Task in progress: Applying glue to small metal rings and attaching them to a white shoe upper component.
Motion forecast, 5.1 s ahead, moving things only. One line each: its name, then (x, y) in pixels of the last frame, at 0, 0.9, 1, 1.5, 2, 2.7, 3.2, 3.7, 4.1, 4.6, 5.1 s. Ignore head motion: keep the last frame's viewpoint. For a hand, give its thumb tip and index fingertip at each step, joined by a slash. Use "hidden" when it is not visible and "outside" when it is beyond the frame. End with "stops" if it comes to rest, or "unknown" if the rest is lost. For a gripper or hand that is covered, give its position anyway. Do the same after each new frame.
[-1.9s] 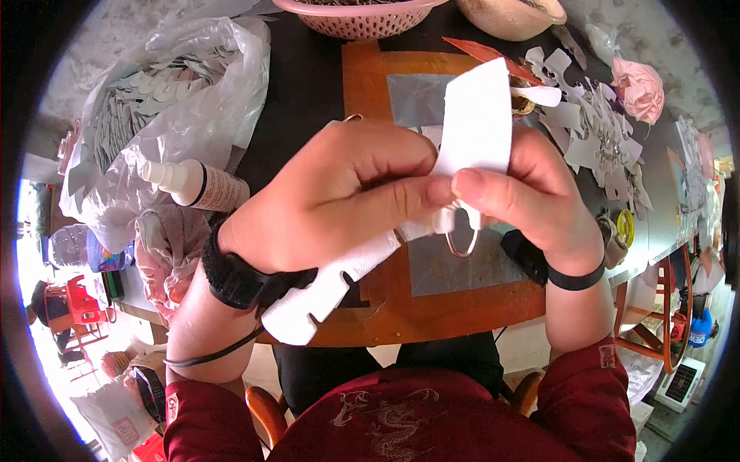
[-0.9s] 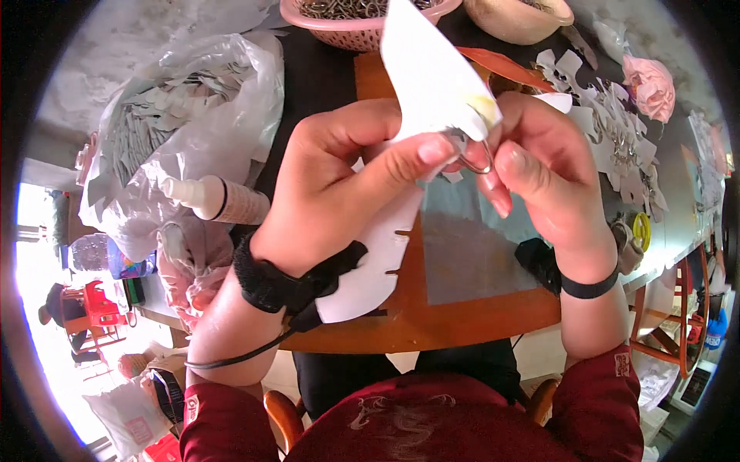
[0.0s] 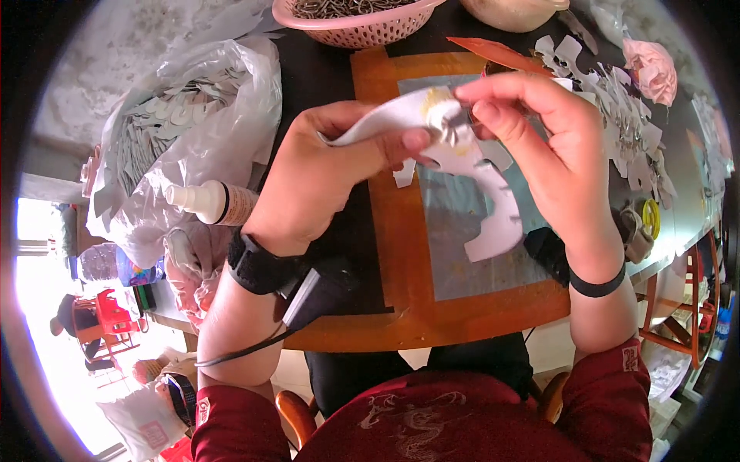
white shoe upper piece with metal ring: (453, 144) (429, 150) (431, 154) (434, 141) (425, 139) (425, 159) (432, 163) (434, 165) (434, 174) (446, 212) (441, 217)
left hand: (420, 136)/(413, 132) (424, 141)/(430, 135) (429, 146)/(434, 134) (426, 138)/(432, 124) (387, 98)/(416, 118) (394, 110)/(430, 136) (392, 112)/(434, 151) (381, 110)/(435, 153) (391, 114)/(443, 159) (397, 117)/(453, 160) (397, 108)/(443, 160)
right hand: (481, 112)/(468, 94) (489, 121)/(487, 109) (484, 125)/(487, 115) (480, 132)/(488, 122) (486, 127)/(483, 115) (488, 156)/(470, 131) (473, 153)/(479, 96) (489, 154)/(496, 115) (490, 148)/(504, 92) (469, 166)/(463, 116) (471, 137)/(461, 127)

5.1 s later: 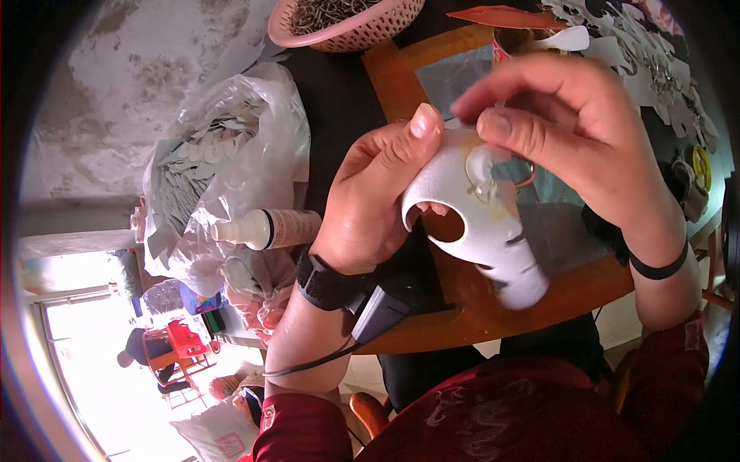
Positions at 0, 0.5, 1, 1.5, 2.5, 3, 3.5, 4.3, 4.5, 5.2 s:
white shoe upper piece with metal ring: (480, 208) (463, 106) (479, 87) (488, 88) (499, 97) (448, 72) (595, 410) outside outside outside
left hand: (405, 102)/(472, 145) (326, 78)/(410, 75) (443, 116)/(421, 60) (442, 141)/(427, 122) (463, 156)/(452, 148) (487, 142)/(458, 116) (548, 460)/(549, 421) outside outside outside
right hand: (491, 115)/(481, 105) (518, 49)/(511, 64) (499, 87)/(493, 88) (495, 109)/(487, 90) (493, 131)/(494, 109) (507, 105)/(496, 76) (626, 403)/(644, 358) outside outside outside

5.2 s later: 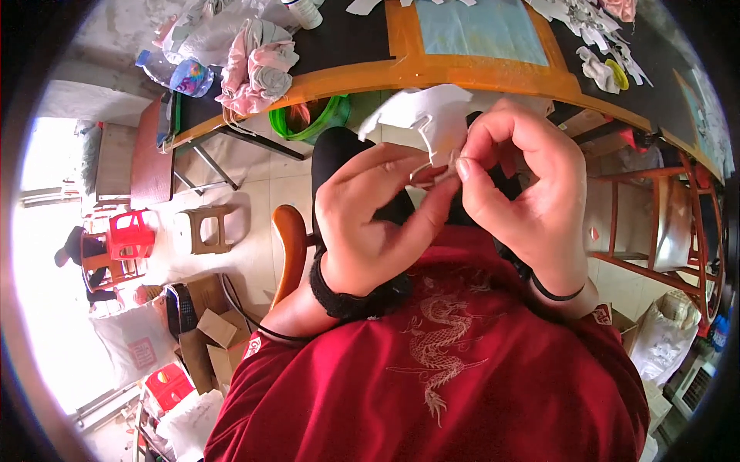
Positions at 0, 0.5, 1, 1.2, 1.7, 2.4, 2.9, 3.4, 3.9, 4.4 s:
white shoe upper piece with metal ring: (439, 115) (442, 133) (450, 159) (454, 182) (468, 101) (467, 122) (458, 107) (461, 129) (445, 132) (442, 138)
left hand: (439, 187)/(431, 166) (424, 172)/(419, 168) (440, 184)/(435, 187) (441, 181)/(448, 194) (441, 177)/(442, 160) (457, 184)/(464, 181) (462, 178)/(462, 168) (473, 215)/(464, 191) (450, 160)/(442, 196) (447, 171)/(437, 189)
right hand: (467, 168)/(477, 157) (465, 155)/(464, 134) (477, 169)/(472, 149) (480, 158)/(478, 140) (473, 179)/(494, 156) (477, 164)/(493, 158) (477, 167)/(500, 143) (486, 169)/(500, 159) (492, 171)/(497, 152) (489, 175)/(494, 168)

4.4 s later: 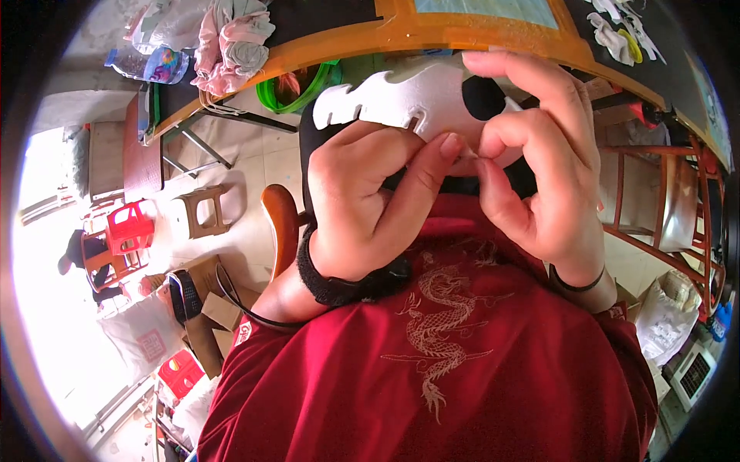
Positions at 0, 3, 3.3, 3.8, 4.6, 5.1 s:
white shoe upper piece with metal ring: (439, 106) (450, 124) (454, 128) (463, 133) (473, 165) (496, 195)
left hand: (447, 146)/(435, 167) (454, 187)/(438, 175) (460, 198)/(443, 185) (471, 195)/(469, 175) (472, 243)/(469, 211) (482, 243)/(467, 204)
right hand: (498, 150)/(506, 144) (484, 165)/(498, 156) (492, 150)/(515, 127) (532, 140)/(533, 87) (501, 243)/(549, 184) (518, 244)/(555, 191)

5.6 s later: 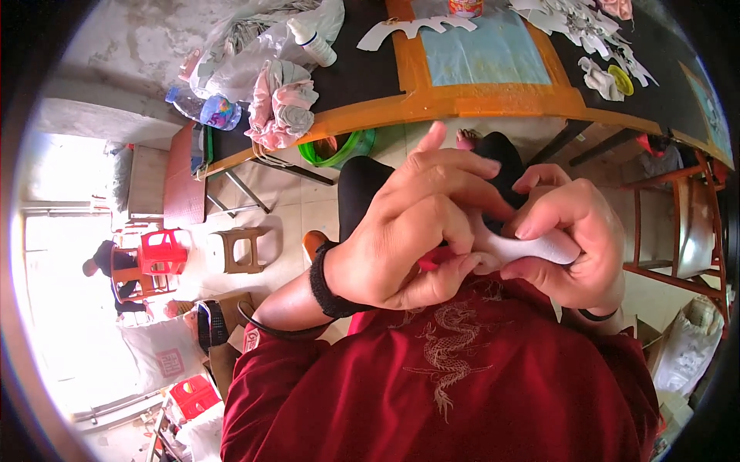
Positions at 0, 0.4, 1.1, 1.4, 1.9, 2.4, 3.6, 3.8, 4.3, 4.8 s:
white shoe upper piece with metal ring: (495, 243) (493, 212) (455, 175) (478, 191) (478, 199) (489, 205) (445, 194) (453, 178) (462, 177) (469, 196)
left hand: (469, 251)/(458, 244) (464, 235)/(450, 224) (433, 204)/(407, 198) (445, 218)/(430, 185) (459, 222)/(441, 158) (436, 206)/(455, 148) (471, 212)/(470, 191) (460, 208)/(464, 188) (462, 220)/(467, 196) (462, 238)/(467, 219)
right hand: (503, 266)/(526, 224) (508, 233)/(513, 148) (497, 215)/(501, 185) (477, 223)/(467, 213) (497, 213)/(479, 234) (512, 219)/(480, 229) (501, 214)/(518, 203) (499, 210)/(515, 204) (504, 200)/(515, 189) (514, 201)/(550, 183)

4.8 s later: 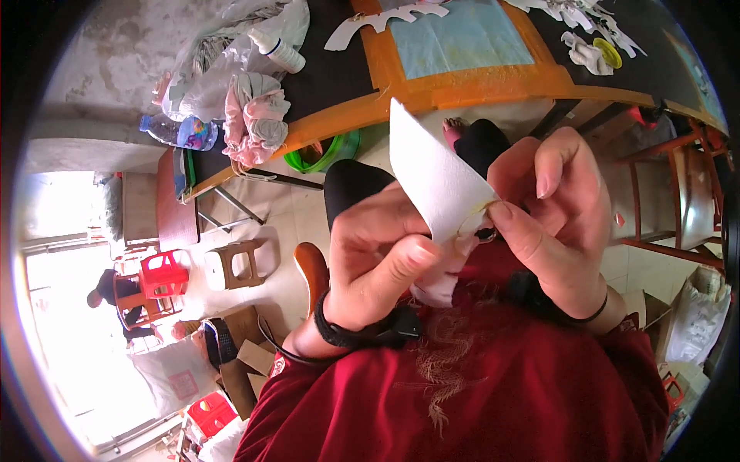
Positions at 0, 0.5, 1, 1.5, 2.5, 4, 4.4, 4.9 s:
white shoe upper piece with metal ring: (451, 206) (430, 186) (452, 208) (463, 242) (490, 216) (374, 187) (398, 195) (412, 186)
left hand: (446, 256)/(451, 231) (441, 198)/(456, 183) (458, 223)/(466, 218) (465, 299)/(427, 255) (431, 282)/(377, 204) (419, 267)/(393, 249) (428, 273)/(415, 257) (436, 276)/(411, 254)
right hand: (503, 206)/(545, 180) (523, 172)/(514, 163) (480, 242)/(488, 259) (484, 247)/(488, 280) (522, 263)/(493, 223) (461, 264)/(464, 239) (478, 260)/(476, 247) (473, 267)/(479, 234)

